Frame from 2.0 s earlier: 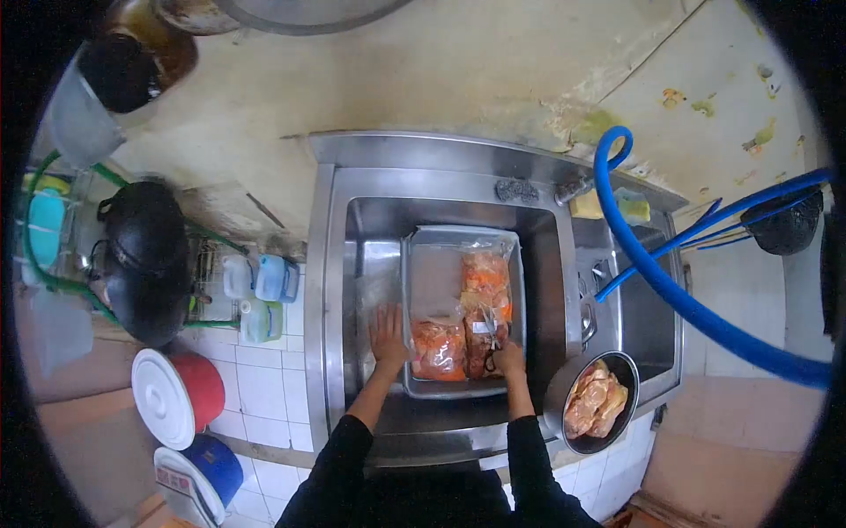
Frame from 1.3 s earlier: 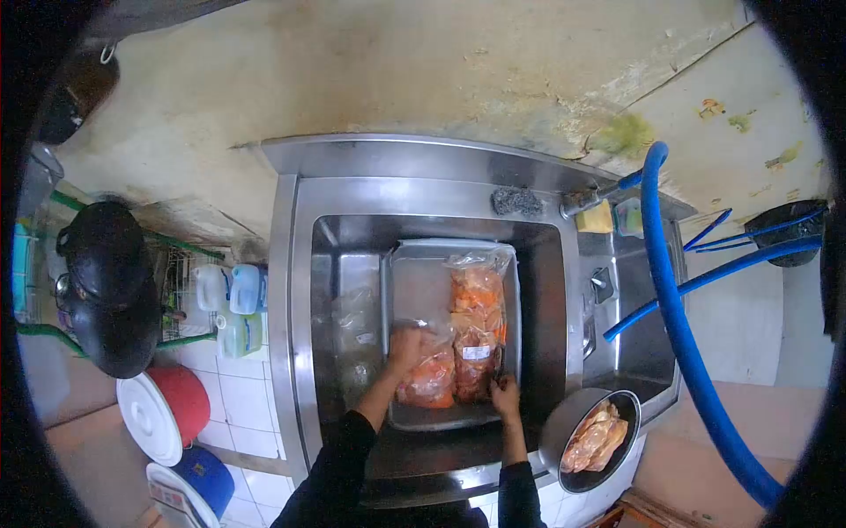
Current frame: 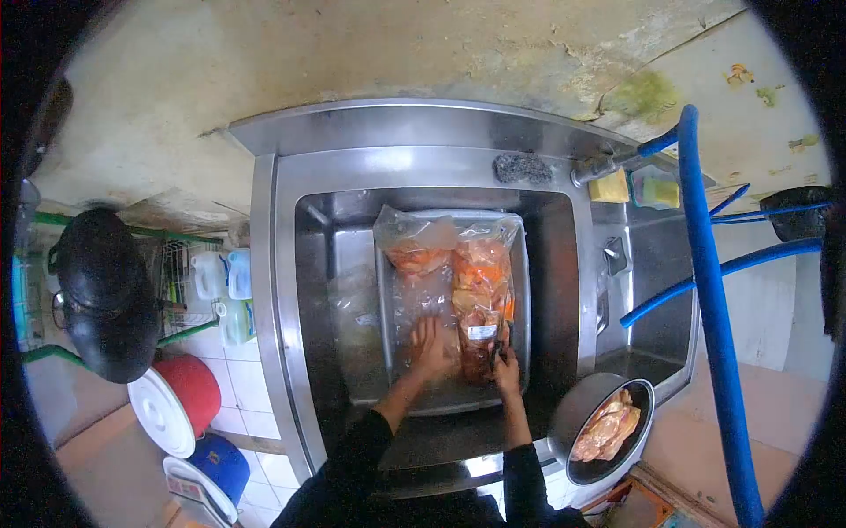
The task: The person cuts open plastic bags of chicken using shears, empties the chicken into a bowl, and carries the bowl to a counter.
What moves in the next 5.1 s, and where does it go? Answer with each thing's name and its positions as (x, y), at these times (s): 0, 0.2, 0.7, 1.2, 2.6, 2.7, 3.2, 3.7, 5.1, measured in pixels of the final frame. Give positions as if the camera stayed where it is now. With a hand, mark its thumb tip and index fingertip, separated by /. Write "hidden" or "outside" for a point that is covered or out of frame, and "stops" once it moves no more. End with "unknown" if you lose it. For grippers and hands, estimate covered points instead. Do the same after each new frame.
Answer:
black-handled kitchen shears: (500, 343) (501, 342) (506, 333) hidden hidden hidden (490, 338) (490, 335) (384, 372)
labelled bag of pale chicken: hidden (432, 315) (466, 334) (430, 354) (439, 305) (436, 307) (439, 315) (399, 312) (393, 314)
left hand: (450, 354)/(438, 317) (456, 362)/(443, 326) (450, 365)/(441, 363) (445, 376)/(444, 345) (451, 271)/(450, 267) (454, 273)/(450, 269) (432, 321)/(419, 328) (354, 325)/(353, 339) (369, 337)/(366, 343)
right hand: (494, 347)/(500, 340) (494, 353)/(500, 341) (500, 343)/(515, 342) (453, 329)/(446, 327) (489, 296)/(492, 292) (498, 306)/(499, 300) (494, 342)/(501, 344) (481, 344)/(500, 343) (391, 372)/(370, 392)

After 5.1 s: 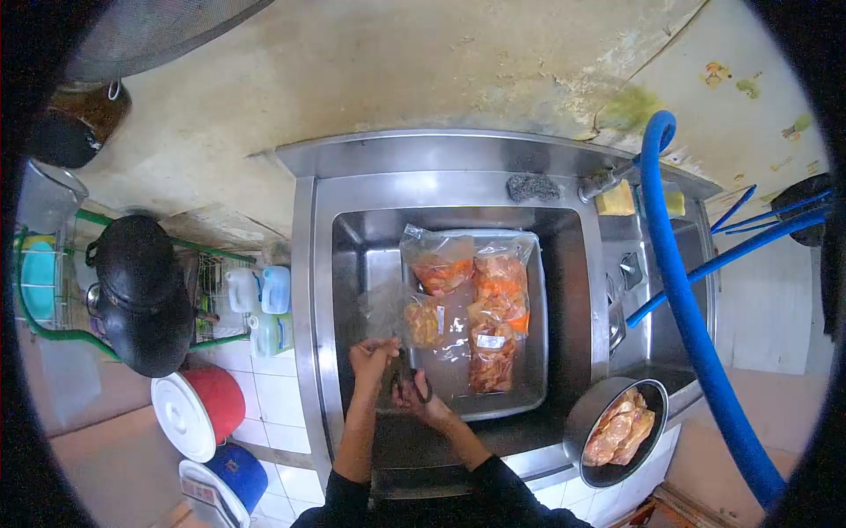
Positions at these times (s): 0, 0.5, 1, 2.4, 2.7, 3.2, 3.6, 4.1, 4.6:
black-handled kitchen shears: (408, 375) (404, 367) (416, 335) (517, 326) (514, 333) stops
labelled bag of pale chicken: (418, 321) (418, 321) (422, 319) (436, 325) (469, 327) (587, 403) (664, 431) (650, 424) (663, 436)
left hand: (395, 340)/(393, 346) (394, 345)/(396, 347) (397, 357)/(402, 354) (427, 333)/(429, 337) (467, 336)/(473, 339) (594, 497)/(591, 482) (620, 481)/(620, 473) (599, 461)/(589, 449) (614, 456)/(633, 432)
right hand: (414, 373)/(394, 393) (409, 362)/(394, 380) (416, 325)/(408, 345) (494, 354)/(510, 338) (496, 354)/(471, 358) (614, 384)/(584, 363) (701, 421)/(703, 395) (685, 412)/(681, 404) (712, 427)/(708, 417)

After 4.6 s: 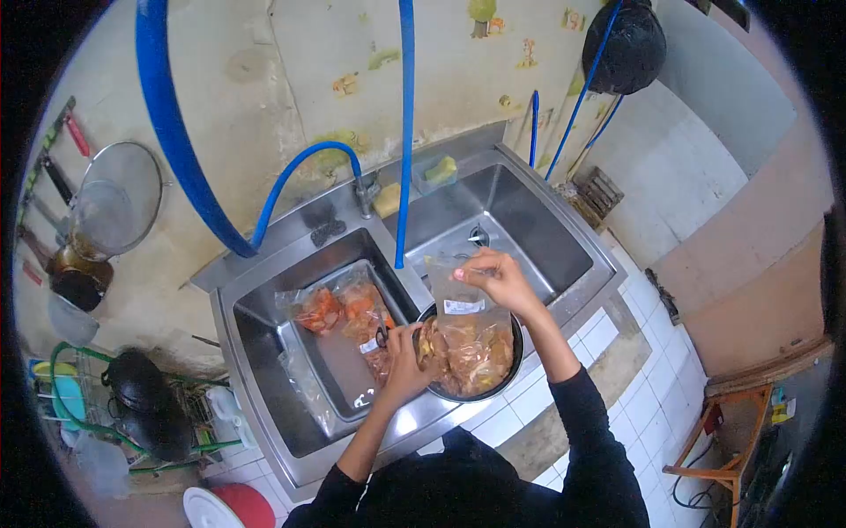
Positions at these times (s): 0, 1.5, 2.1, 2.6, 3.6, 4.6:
black-handled kitchen shears: (383, 331) (383, 331) (380, 329) (403, 335) (385, 343) (392, 346)
labelled bag of pale chicken: (469, 321) (305, 346) (309, 371) (297, 366) stops
labelled bag of dark red chicken: (375, 356) (375, 356) (375, 356) (376, 350) (342, 346) (298, 316)
left hand: (433, 359)/(420, 329) (266, 383)/(257, 375) (328, 395)/(324, 393) (369, 348)/(359, 339) (349, 359)/(345, 354) (341, 288)/(339, 286)
right hand: (460, 277)/(462, 275) (292, 296)/(294, 301) (363, 336)/(372, 331) (396, 341)/(400, 337) (383, 343)/(382, 342) (393, 352)/(392, 353)

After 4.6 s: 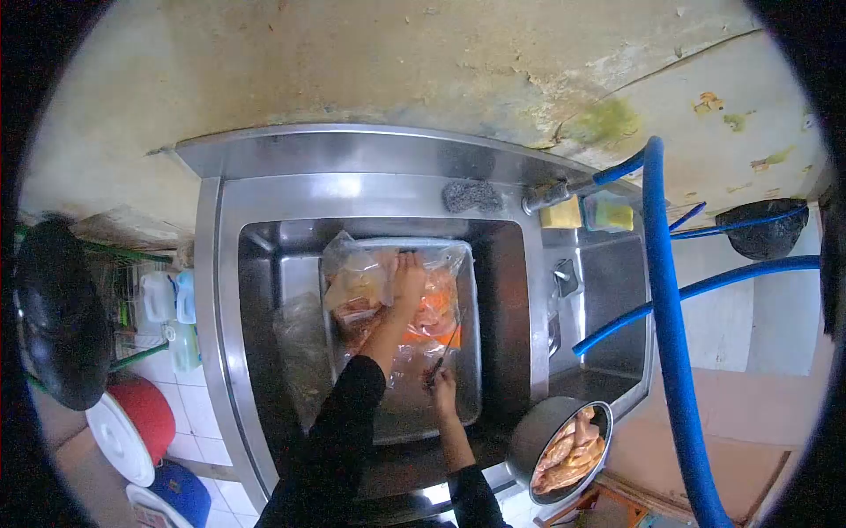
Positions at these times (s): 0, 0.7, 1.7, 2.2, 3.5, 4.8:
black-handled kitchen shears: (439, 364) (429, 330) (454, 377) (444, 327) (462, 352) (443, 377)
large bag of bright orange chicken: (431, 301) (426, 276) (423, 289) stops
labelled bag of pale yellow chicken: hidden hidden (428, 345) (413, 367) (348, 362) (356, 380)
left hand: (419, 265)/(416, 258) (437, 241)/(426, 242) (434, 333)/(402, 318) (422, 360)/(415, 346) (346, 378)/(345, 364) (305, 376)/(314, 377)
right hand: (435, 370)/(432, 369) (430, 327)/(421, 329) (457, 379)/(455, 381) (442, 330)/(451, 328) (362, 417)/(359, 391) (437, 368)/(450, 365)

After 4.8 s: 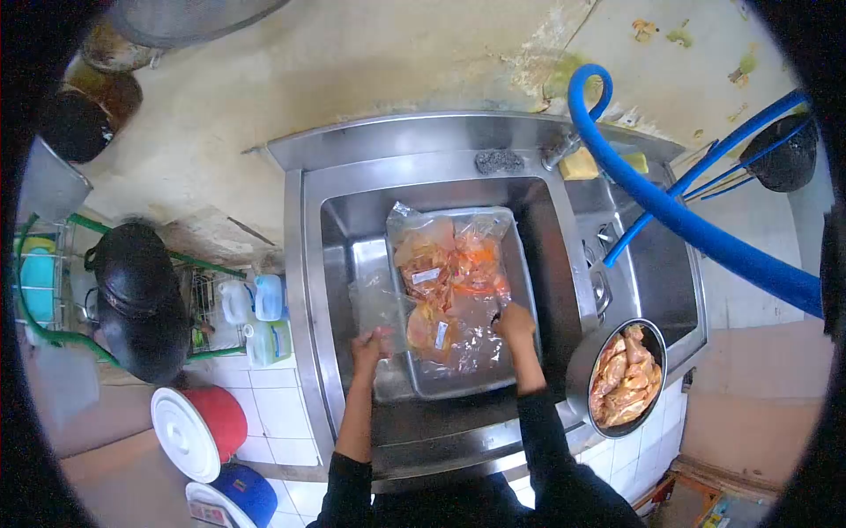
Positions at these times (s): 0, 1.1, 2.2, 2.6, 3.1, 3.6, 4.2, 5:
black-handled kitchen shears: (498, 314) (404, 363) hidden hidden hidden hidden (519, 308) (433, 216)
left hand: (377, 328)/(385, 331) (392, 344)/(402, 345) (336, 520)/(338, 509) outside/(340, 518) outside/(336, 521) (297, 455)/(301, 441) (420, 361)/(407, 349) (424, 352)/(428, 352)
right hand: (495, 315)/(507, 314) (417, 356)/(391, 369) (339, 437)/(342, 448) (333, 448)/(337, 457) (319, 446)/(325, 454) (349, 341)/(348, 350) (514, 313)/(521, 317) (454, 233)/(457, 220)

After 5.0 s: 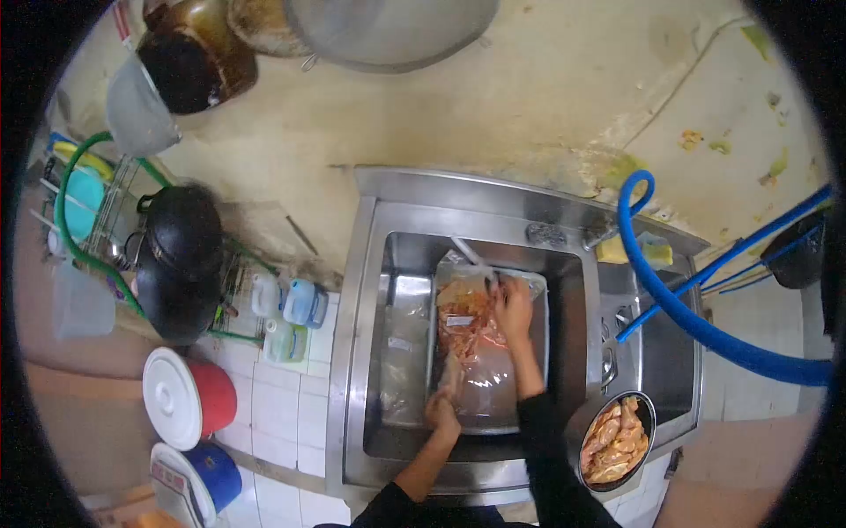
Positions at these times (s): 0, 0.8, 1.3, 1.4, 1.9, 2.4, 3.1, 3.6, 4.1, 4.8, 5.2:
black-handled kitchen shears: (484, 271) (481, 222) stops
labelled bag of pale yellow chicken: (451, 374) (507, 386) (638, 412) (657, 432) (649, 444) (659, 440) (704, 430) (727, 432) (727, 433) (429, 403) (415, 377)
left hand: (444, 386)/(447, 387) (519, 412)/(521, 408) (630, 470)/(636, 453) (638, 468)/(641, 461) (589, 471)/(574, 467) (611, 482)/(634, 426) (657, 411)/(662, 398) (664, 403)/(656, 400) (635, 410)/(638, 399) (403, 451)/(385, 441) (448, 430)/(415, 404)
right hand: (498, 289)/(504, 279) (521, 389)/(497, 385) (652, 405)/(629, 382) (680, 420)/(662, 402) (681, 435)/(674, 420) (700, 415)/(689, 413) (737, 405)/(724, 405) (751, 410)/(740, 407) (758, 413)/(746, 410) (432, 348)/(436, 350) (419, 332)/(423, 327)

